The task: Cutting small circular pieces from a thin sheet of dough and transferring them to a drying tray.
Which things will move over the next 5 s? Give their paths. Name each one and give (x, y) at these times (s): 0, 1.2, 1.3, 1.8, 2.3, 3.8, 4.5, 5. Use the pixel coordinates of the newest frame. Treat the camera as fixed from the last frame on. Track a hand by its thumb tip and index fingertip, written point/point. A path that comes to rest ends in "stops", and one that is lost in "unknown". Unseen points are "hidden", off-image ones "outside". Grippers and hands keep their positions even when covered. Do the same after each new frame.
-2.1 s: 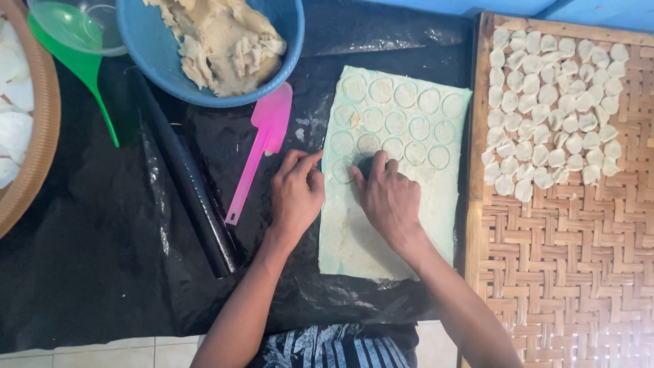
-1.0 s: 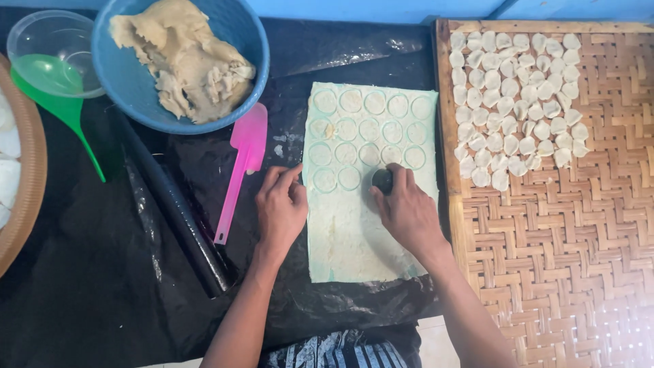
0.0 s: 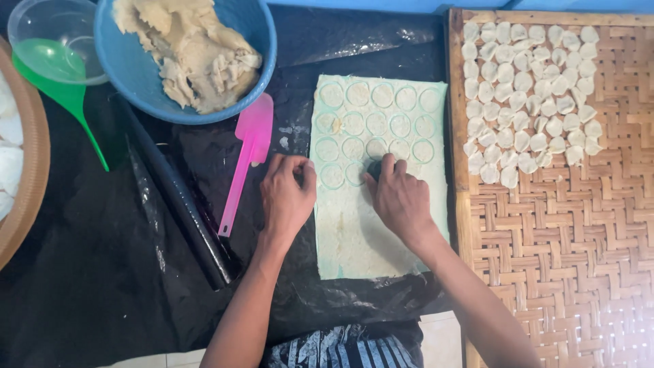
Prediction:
small dark round cutter: (375, 169) (409, 173) (408, 174) (404, 174) (400, 174) (424, 174) (422, 171) (332, 199)
right hand: (366, 177)/(390, 167) (398, 182)/(419, 160) (396, 179)/(421, 167) (394, 182)/(418, 167) (393, 182)/(414, 170) (412, 180)/(435, 176) (412, 175)/(434, 169) (324, 215)/(340, 185)

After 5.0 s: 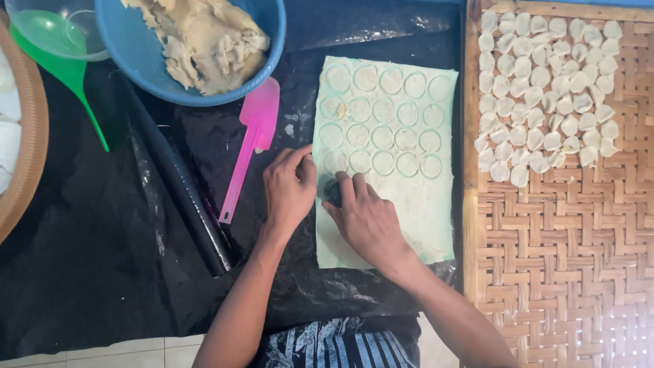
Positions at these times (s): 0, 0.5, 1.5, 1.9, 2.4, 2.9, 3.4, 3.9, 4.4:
small dark round cutter: (333, 190) (328, 190) (330, 187) (371, 193) (356, 185) (357, 188) (379, 180) (382, 183) (376, 181)
left hand: (309, 158)/(312, 148) (309, 158)/(310, 152) (312, 156)/(313, 150) (313, 156)/(314, 152) (312, 155)/(313, 151) (313, 156)/(314, 152) (312, 150)/(311, 151) (309, 136)/(310, 137) (309, 138)/(310, 137)
right hand: (325, 207)/(342, 176) (320, 205)/(341, 180) (320, 197)/(345, 180) (361, 206)/(380, 180) (344, 195)/(371, 181) (349, 199)/(372, 183) (369, 185)/(389, 170) (374, 195)/(391, 170) (365, 190)/(389, 177)

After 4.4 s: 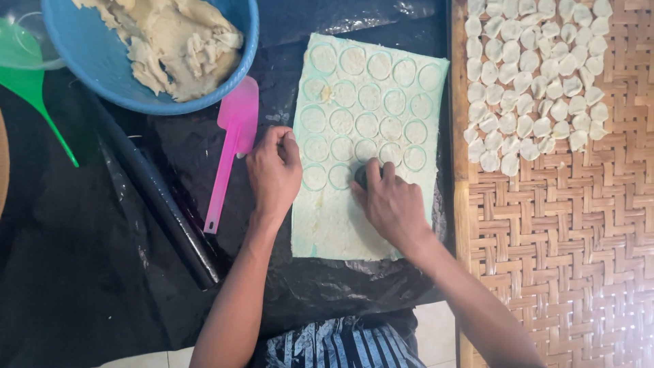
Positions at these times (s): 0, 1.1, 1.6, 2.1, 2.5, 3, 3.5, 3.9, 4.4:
small dark round cutter: (363, 176) (394, 180) (386, 179) (394, 179) (416, 186) (411, 184) (416, 262) (416, 266) (391, 244)
green board with dough sheet: (367, 149) (367, 149) (367, 149) (367, 149) (367, 149) (367, 149) (368, 154) (369, 149) (367, 126)
left hand: (290, 136)/(291, 135) (290, 136)/(290, 136) (291, 138)/(290, 135) (290, 137)/(289, 137) (291, 138)/(291, 137) (292, 138)/(291, 137) (291, 138)/(291, 136) (293, 136)/(293, 131) (288, 132)/(284, 118)
right hand: (352, 185)/(376, 170) (387, 193)/(403, 167) (376, 188)/(399, 176) (391, 185)/(408, 169) (405, 194)/(426, 175) (399, 191)/(423, 184) (406, 270)/(421, 265) (413, 263)/(422, 265) outside/(284, 329)

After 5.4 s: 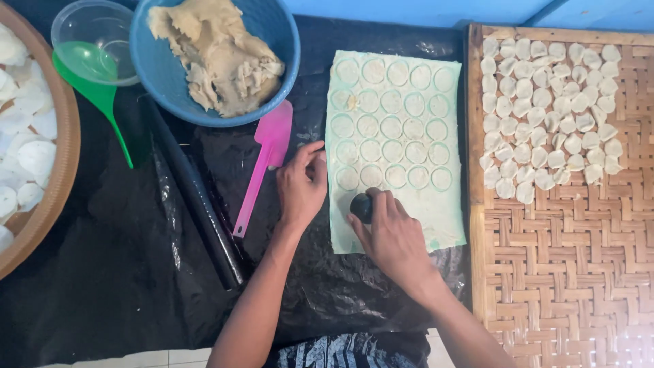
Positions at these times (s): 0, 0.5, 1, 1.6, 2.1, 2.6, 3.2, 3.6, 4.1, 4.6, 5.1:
small dark round cutter: (362, 206) (343, 205) (343, 206) (344, 233) (343, 230) (345, 230) (372, 206) (369, 203) (385, 210) (369, 235) (371, 232)
left hand: (322, 156)/(322, 145) (320, 161)/(322, 149) (321, 164)/(323, 151) (323, 164)/(323, 150) (323, 164)/(325, 149) (324, 165)/(324, 152) (326, 166)/(326, 152) (327, 165)/(326, 151) (326, 165)/(326, 153) (325, 167)/(325, 152) (328, 167)/(326, 158)
right hand: (350, 216)/(373, 193) (332, 214)/(358, 202) (334, 221)/(355, 205) (335, 246)/(354, 220) (335, 242)/(359, 223) (339, 238)/(362, 224) (360, 217)/(381, 201) (360, 213)/(384, 200) (372, 218)/(395, 205) (361, 244)/(390, 233) (363, 241)/(388, 225)

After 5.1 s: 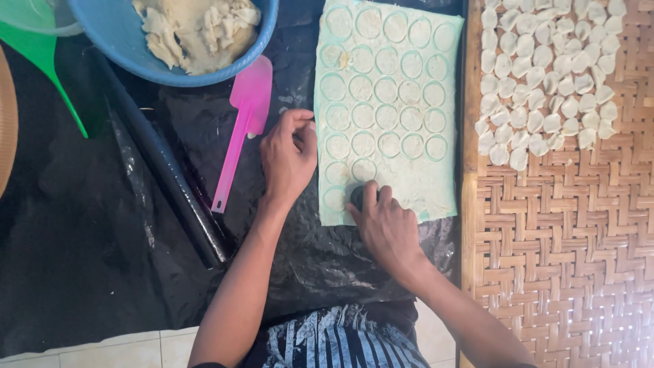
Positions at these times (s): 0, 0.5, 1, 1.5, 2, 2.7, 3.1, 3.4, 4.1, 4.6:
small dark round cutter: (359, 196) (399, 171) (384, 168) (384, 167) (412, 173) (386, 199) (384, 200) (389, 199) (398, 171) (393, 169)
left hand: (311, 126)/(308, 116) (315, 126)/(307, 115) (314, 126)/(306, 114) (314, 126)/(307, 115) (316, 127)/(308, 117) (314, 129)/(307, 118) (314, 131)/(307, 120) (315, 123)/(310, 118) (299, 105)/(300, 105) (297, 106)/(299, 105)
right hand: (350, 206)/(376, 188) (389, 178)/(413, 156) (377, 173)/(402, 162) (374, 176)/(400, 162) (400, 177)/(425, 162) (375, 212)/(399, 195) (378, 209)/(401, 195) (384, 208)/(405, 190) (390, 185)/(407, 158) (384, 177)/(410, 167)

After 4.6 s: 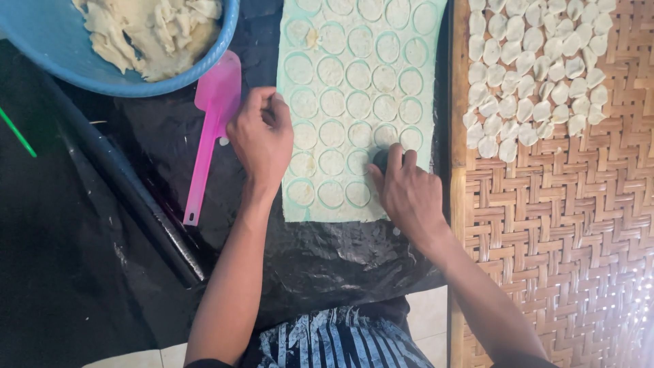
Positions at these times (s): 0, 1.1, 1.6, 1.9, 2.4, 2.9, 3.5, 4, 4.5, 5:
small dark round cutter: (381, 160) (383, 193) (378, 193) (378, 194) (411, 165) (410, 162) (430, 191) (411, 196) (412, 192) (461, 135)
right hand: (372, 169)/(399, 157) (371, 206)/(391, 181) (371, 200)/(399, 183) (371, 203)/(395, 190) (402, 174)/(423, 152) (399, 166)/(428, 164) (422, 193)/(446, 177) (397, 203)/(423, 196) (402, 199)/(426, 192) (453, 133)/(473, 130)

